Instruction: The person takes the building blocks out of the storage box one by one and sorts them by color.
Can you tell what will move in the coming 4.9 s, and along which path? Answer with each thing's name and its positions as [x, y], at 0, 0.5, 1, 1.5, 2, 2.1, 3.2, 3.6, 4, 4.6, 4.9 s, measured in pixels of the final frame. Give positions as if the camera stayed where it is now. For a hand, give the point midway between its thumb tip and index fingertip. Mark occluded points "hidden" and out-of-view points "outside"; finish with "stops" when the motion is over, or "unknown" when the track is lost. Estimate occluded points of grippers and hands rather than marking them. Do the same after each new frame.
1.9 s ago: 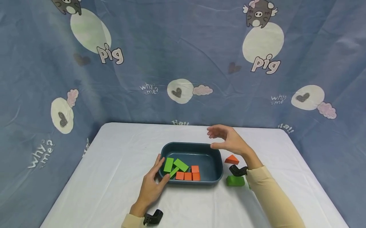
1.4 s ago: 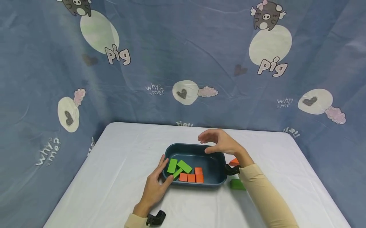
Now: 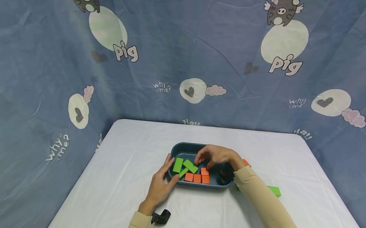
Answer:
orange cube block: [205, 171] [205, 171] [205, 171] [205, 165] [205, 156] [206, 156] [241, 149] [254, 152] [263, 154] [268, 161] [268, 162]
right hand: [196, 165] [199, 169] [200, 171] [200, 165] [200, 157] [201, 156] [234, 150] [246, 151] [255, 155] [259, 161] [259, 163]

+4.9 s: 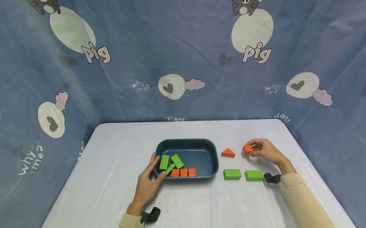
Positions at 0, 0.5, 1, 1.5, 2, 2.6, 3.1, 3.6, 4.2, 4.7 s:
right hand: [241, 151] [241, 153] [240, 154] [241, 149] [236, 139] [222, 131] [205, 129] [190, 130] [175, 141] [172, 153]

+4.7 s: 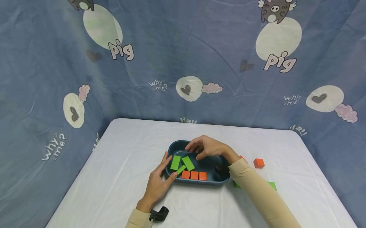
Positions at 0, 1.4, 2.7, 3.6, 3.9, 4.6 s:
thick green rectangular block: [188, 163] [194, 164] [217, 151] [259, 155] [274, 160] [293, 176]
right hand: [186, 154] [189, 165] [211, 151] [252, 155] [265, 160] [283, 174]

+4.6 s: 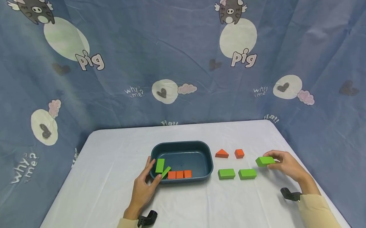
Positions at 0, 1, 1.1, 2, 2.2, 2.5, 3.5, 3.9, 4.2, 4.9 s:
thick green rectangular block: [265, 161] [271, 170] stops
right hand: [258, 161] [263, 169] [263, 169] [252, 148] [246, 144] [234, 137] [199, 126] [184, 128] [171, 136] [161, 153]

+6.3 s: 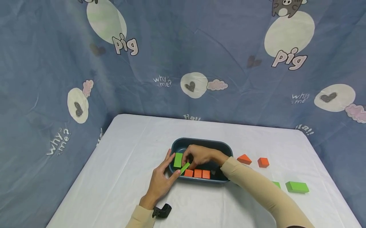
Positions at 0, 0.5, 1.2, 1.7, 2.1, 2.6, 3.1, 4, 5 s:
thin green rectangular block: [185, 168] [185, 164] [201, 149] [231, 144] [258, 147] [288, 156] [314, 168] [326, 187] [323, 190]
right hand: [181, 167] [181, 163] [198, 148] [227, 143] [253, 147] [281, 155] [306, 168] [319, 185] [321, 176]

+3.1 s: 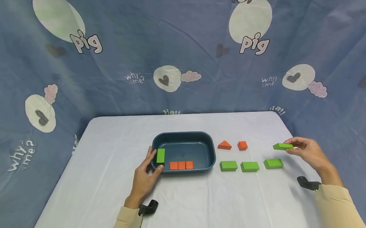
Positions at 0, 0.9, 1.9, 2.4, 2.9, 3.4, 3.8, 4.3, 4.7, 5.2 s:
thin green rectangular block: [283, 146] [295, 162] [292, 165] stops
right hand: [277, 147] [290, 161] [290, 153] [266, 135] [234, 124] [208, 121] [194, 122] [178, 128] [168, 134] [158, 142]

